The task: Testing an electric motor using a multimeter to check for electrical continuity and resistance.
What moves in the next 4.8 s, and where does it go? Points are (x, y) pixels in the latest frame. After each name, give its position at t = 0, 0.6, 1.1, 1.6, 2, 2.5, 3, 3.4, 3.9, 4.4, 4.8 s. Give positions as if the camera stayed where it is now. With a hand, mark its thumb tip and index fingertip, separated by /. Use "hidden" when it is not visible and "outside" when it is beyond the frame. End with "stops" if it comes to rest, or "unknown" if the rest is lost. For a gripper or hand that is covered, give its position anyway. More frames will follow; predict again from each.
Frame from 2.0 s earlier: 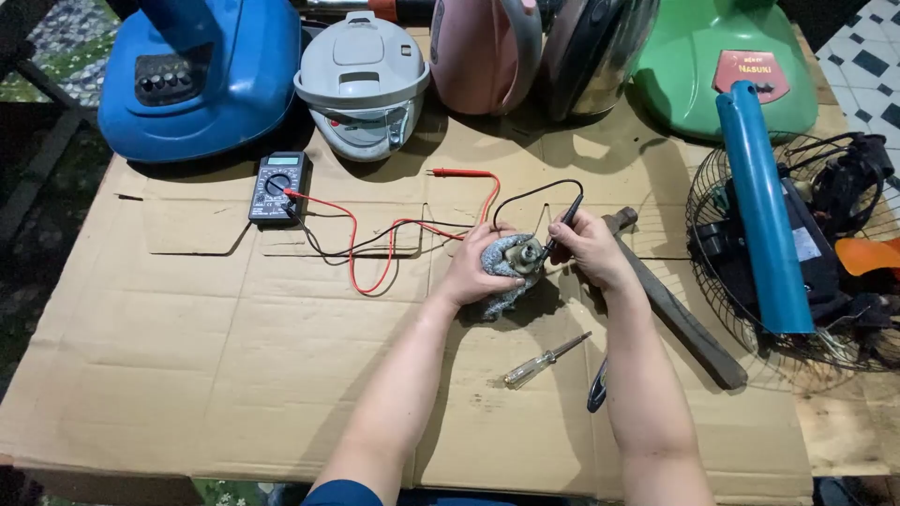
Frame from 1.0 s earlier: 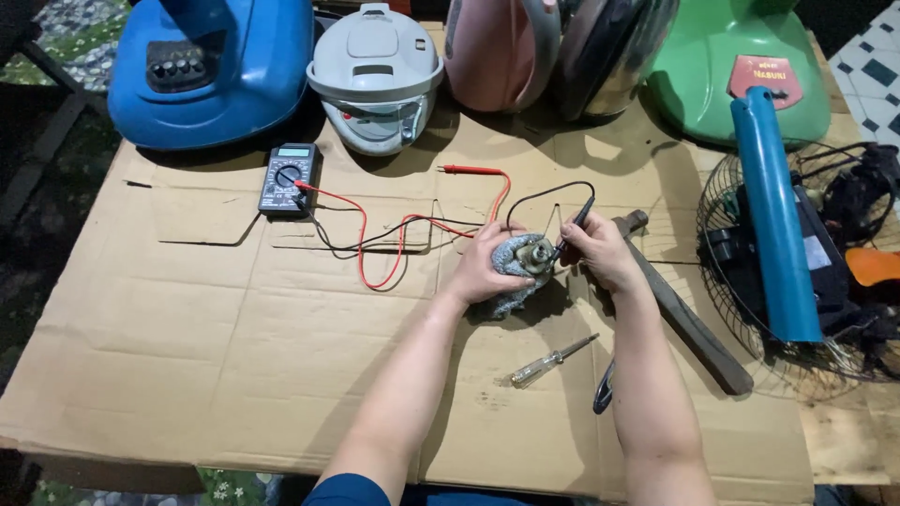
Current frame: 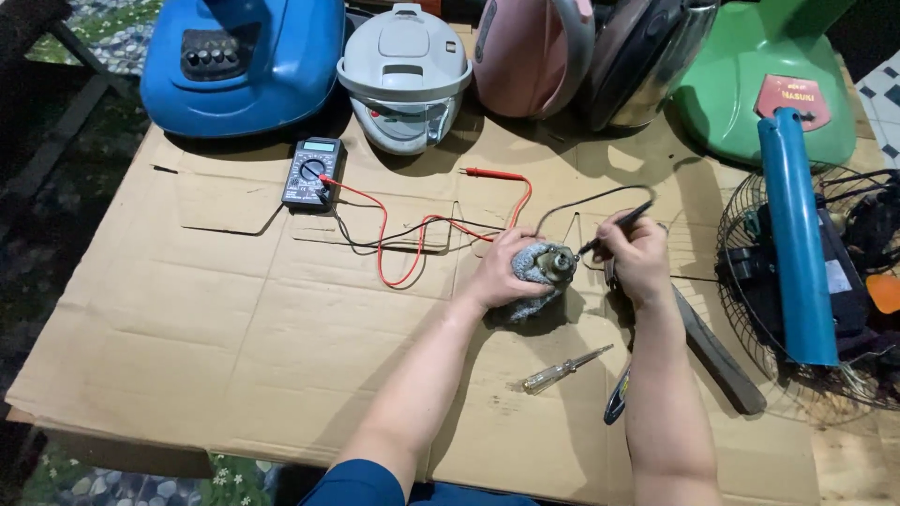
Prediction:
black multimeter probe: (616, 228) (573, 322) (574, 327) (575, 324) (576, 325) (573, 322) (578, 320) (581, 323) stops
left hand: (550, 293)/(544, 248) (555, 294)/(543, 248) (552, 291)/(542, 248) (553, 291)/(541, 252) (554, 291)/(542, 249) (548, 294)/(539, 235) (550, 312)/(537, 234) (549, 315)/(540, 228) (543, 316)/(540, 232) (551, 311)/(547, 235) (546, 321)/(540, 240)
right hand: (600, 225)/(604, 229) (552, 308)/(558, 299) (558, 309)/(558, 303) stops

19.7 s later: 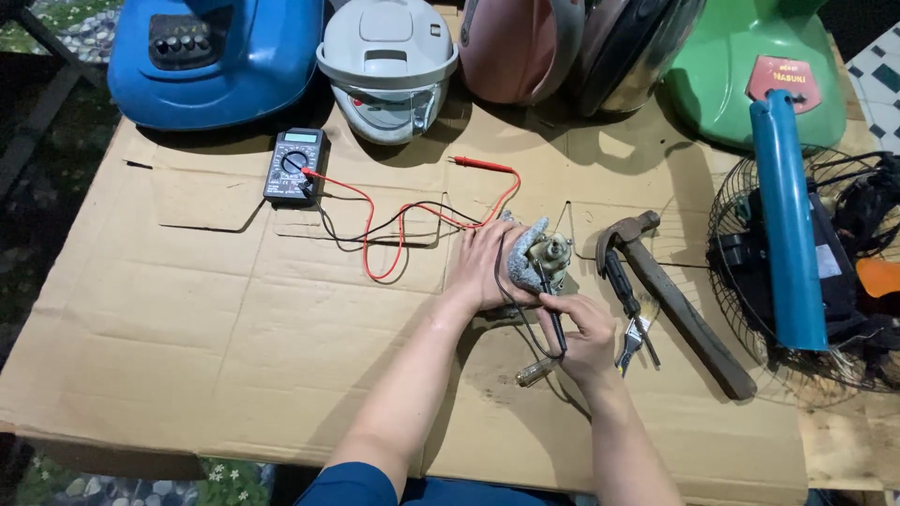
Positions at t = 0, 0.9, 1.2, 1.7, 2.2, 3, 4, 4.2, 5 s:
black multimeter probe: (555, 319) (554, 318) (554, 319) (552, 319) (552, 319) (605, 305) (567, 202) (566, 201) (558, 203)
right hand: (539, 304)/(541, 298) (537, 304)/(539, 297) (538, 304)/(539, 298) (538, 305)/(539, 298) (537, 305)/(537, 299) (588, 297)/(591, 289) (563, 169)/(555, 196) (559, 174)/(551, 198) (554, 175)/(544, 200)

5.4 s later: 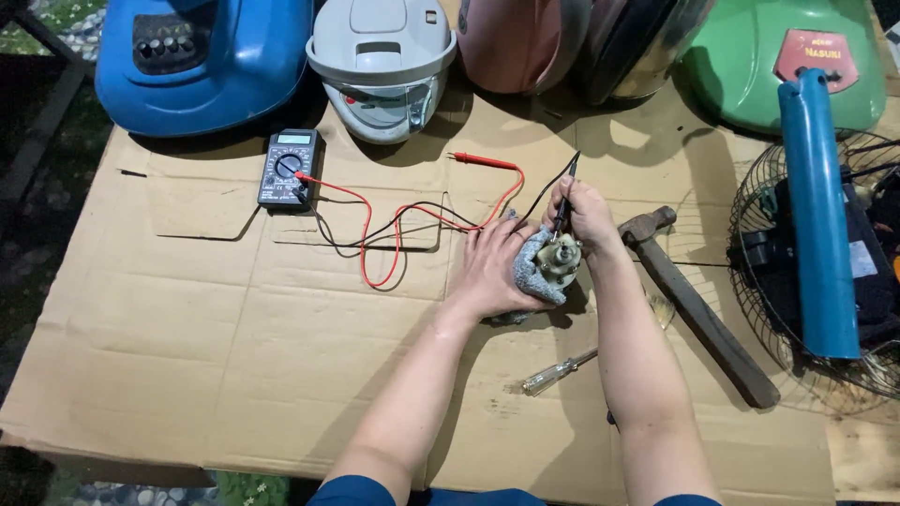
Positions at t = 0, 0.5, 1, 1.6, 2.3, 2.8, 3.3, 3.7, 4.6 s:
black multimeter probe: (564, 202) (566, 200) (613, 198) (608, 199) (609, 202) (609, 203) (612, 205) (604, 223) (599, 311)
left hand: (550, 314)/(537, 228) (542, 314)/(535, 230) (537, 307)/(530, 228) (535, 305)/(528, 226) (537, 308)/(529, 226) (535, 308)/(528, 228) (540, 312)/(528, 229) (542, 307)/(527, 230) (541, 310)/(523, 213)
right hand: (561, 171)/(550, 198) (565, 174)/(554, 196) (619, 168)/(610, 190) (614, 174)/(605, 193) (616, 177)/(604, 198) (615, 178)/(602, 198) (621, 180)/(608, 199) (591, 220)/(593, 226) (588, 300)/(585, 298)

